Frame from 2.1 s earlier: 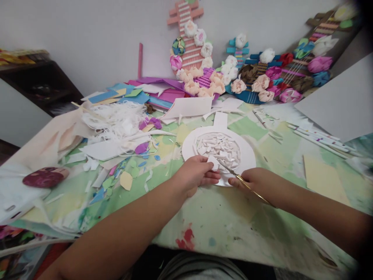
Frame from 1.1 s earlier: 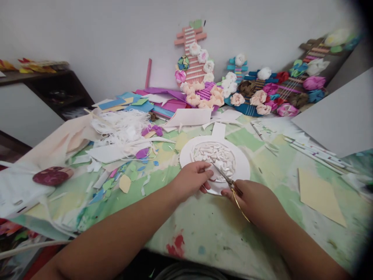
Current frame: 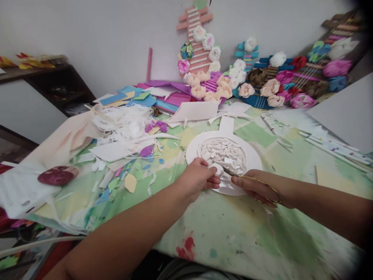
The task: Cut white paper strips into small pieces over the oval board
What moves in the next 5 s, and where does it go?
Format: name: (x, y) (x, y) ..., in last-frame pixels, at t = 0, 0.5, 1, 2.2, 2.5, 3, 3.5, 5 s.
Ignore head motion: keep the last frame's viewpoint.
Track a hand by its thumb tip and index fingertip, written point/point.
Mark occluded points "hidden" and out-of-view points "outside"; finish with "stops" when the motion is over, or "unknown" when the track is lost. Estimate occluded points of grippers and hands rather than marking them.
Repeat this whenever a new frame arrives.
gold-handled scissors: (234, 175) (236, 176) (240, 180) (238, 173) (237, 174) (240, 177) (239, 177) (237, 178)
small white paper piece: (217, 169) (218, 169) (221, 170) (222, 163) (226, 164) (224, 167) (224, 167) (222, 173)
left hand: (217, 168)/(210, 165) (220, 170)/(215, 168) (221, 171)/(216, 168) (225, 164)/(221, 163) (227, 165)/(224, 166) (230, 171)/(224, 174) (229, 171)/(227, 173) (229, 176)/(226, 177)
right hand: (232, 178)/(256, 195) (239, 178)/(260, 200) (233, 187)/(259, 203) (228, 184)/(239, 183) (226, 187)/(234, 183) (229, 186)/(238, 188) (231, 183)/(246, 196) (225, 187)/(243, 197)

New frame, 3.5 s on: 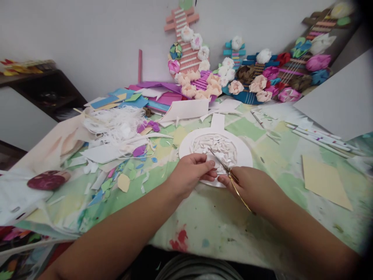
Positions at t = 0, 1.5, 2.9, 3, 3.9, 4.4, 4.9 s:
gold-handled scissors: (228, 170) (226, 171) (237, 120) (229, 112) (201, 109) (198, 110) (209, 111)
small white paper piece: (212, 161) (210, 166) (194, 152) (193, 151) hidden hidden (191, 146)
left hand: (217, 163)/(215, 166) (217, 168)/(215, 169) (194, 153)/(193, 153) (193, 152)/(191, 151) (191, 153)/(191, 152) (193, 153)/(192, 153) (194, 146)/(195, 148)
right hand: (220, 175)/(235, 187) (215, 180)/(233, 188) (223, 131)/(231, 137) (217, 126)/(223, 129) (200, 117)/(202, 114) (196, 117)/(198, 114) (207, 120)/(208, 117)

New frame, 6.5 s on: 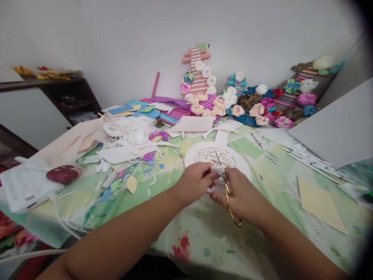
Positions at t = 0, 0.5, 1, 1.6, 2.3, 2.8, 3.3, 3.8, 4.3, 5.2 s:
right hand: (214, 190)/(220, 178) (217, 184)/(229, 188) (218, 187)/(227, 188) (214, 188)/(226, 187) (217, 185)/(230, 190) (218, 184)/(232, 189) (217, 184)/(232, 189) (218, 185)/(236, 195) (223, 186)/(233, 187) (222, 188)/(238, 194)

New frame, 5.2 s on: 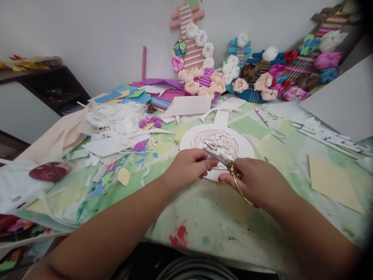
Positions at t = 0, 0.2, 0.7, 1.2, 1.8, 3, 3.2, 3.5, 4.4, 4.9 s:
gold-handled scissors: (228, 164) (229, 164) (227, 166) (226, 167) (226, 166) (235, 160) (243, 148) (244, 152) (302, 157) (290, 156)
small white paper piece: (212, 159) (212, 160) (213, 163) (213, 165) (212, 164) (208, 158) (216, 159) (221, 165) (264, 167) (256, 167)
short white paper strip: hidden hidden hidden hidden hidden hidden hidden hidden (203, 115) (220, 134)
left hand: (218, 161)/(211, 169) (218, 163)/(214, 169) (219, 167)/(217, 170) (219, 171)/(220, 174) (218, 168)/(213, 177) (210, 162)/(205, 169) (215, 160)/(210, 169) (229, 175)/(217, 179) (199, 116)/(197, 112) (222, 136)/(222, 138)
right hand: (221, 174)/(239, 179) (220, 177)/(236, 176) (220, 178)/(237, 178) (217, 180)/(232, 176) (218, 178)/(236, 180) (224, 170)/(243, 177) (223, 160)/(230, 161) (225, 164)/(232, 163) (268, 163)/(278, 171) (261, 163)/(270, 169)

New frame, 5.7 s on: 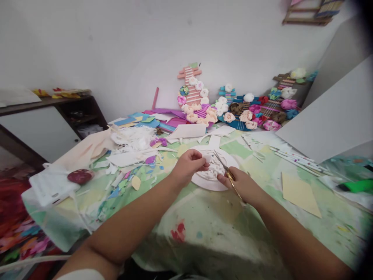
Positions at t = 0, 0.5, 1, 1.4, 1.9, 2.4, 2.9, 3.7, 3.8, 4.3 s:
gold-handled scissors: (227, 171) (219, 178) stops
small white paper piece: (207, 161) (207, 163) (212, 167) (214, 169) (213, 169) stops
left hand: (208, 160)/(202, 159) (210, 165)/(207, 164) (214, 169)/(211, 168) (215, 170)/(212, 168) (214, 169)/(211, 168) (215, 172)/(213, 171) (215, 172)/(210, 172) (214, 172)/(210, 173) (213, 171)/(210, 173) (214, 174)/(210, 176)
right hand: (218, 176)/(226, 181) (210, 182)/(217, 185) (212, 187)/(219, 185) (212, 191)/(217, 184) (213, 190)/(216, 184) (213, 191)/(217, 185) (212, 187)/(223, 194) stops

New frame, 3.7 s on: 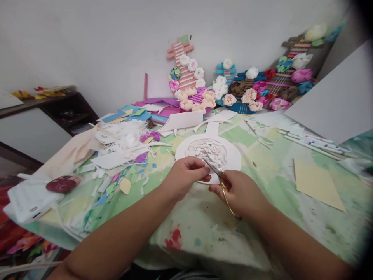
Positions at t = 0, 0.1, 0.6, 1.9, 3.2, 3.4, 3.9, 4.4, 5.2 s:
gold-handled scissors: (220, 175) (220, 175) (221, 175) (221, 172) (223, 174) (223, 176) (223, 174) (244, 155) (228, 151)
left hand: (212, 169)/(207, 170) (210, 168)/(207, 169) (212, 170)/(208, 173) (210, 170)/(208, 168) (201, 159)/(202, 158) (205, 164)/(204, 163) (203, 164)/(199, 170) (199, 160)/(198, 164) (199, 158)/(200, 162)
right hand: (210, 186)/(225, 190) (210, 184)/(227, 190) (209, 185)/(225, 190) (214, 181)/(230, 188) (220, 181)/(231, 191) (220, 180)/(231, 194) (222, 176)/(230, 188) (236, 170)/(242, 172) (220, 161)/(228, 161)

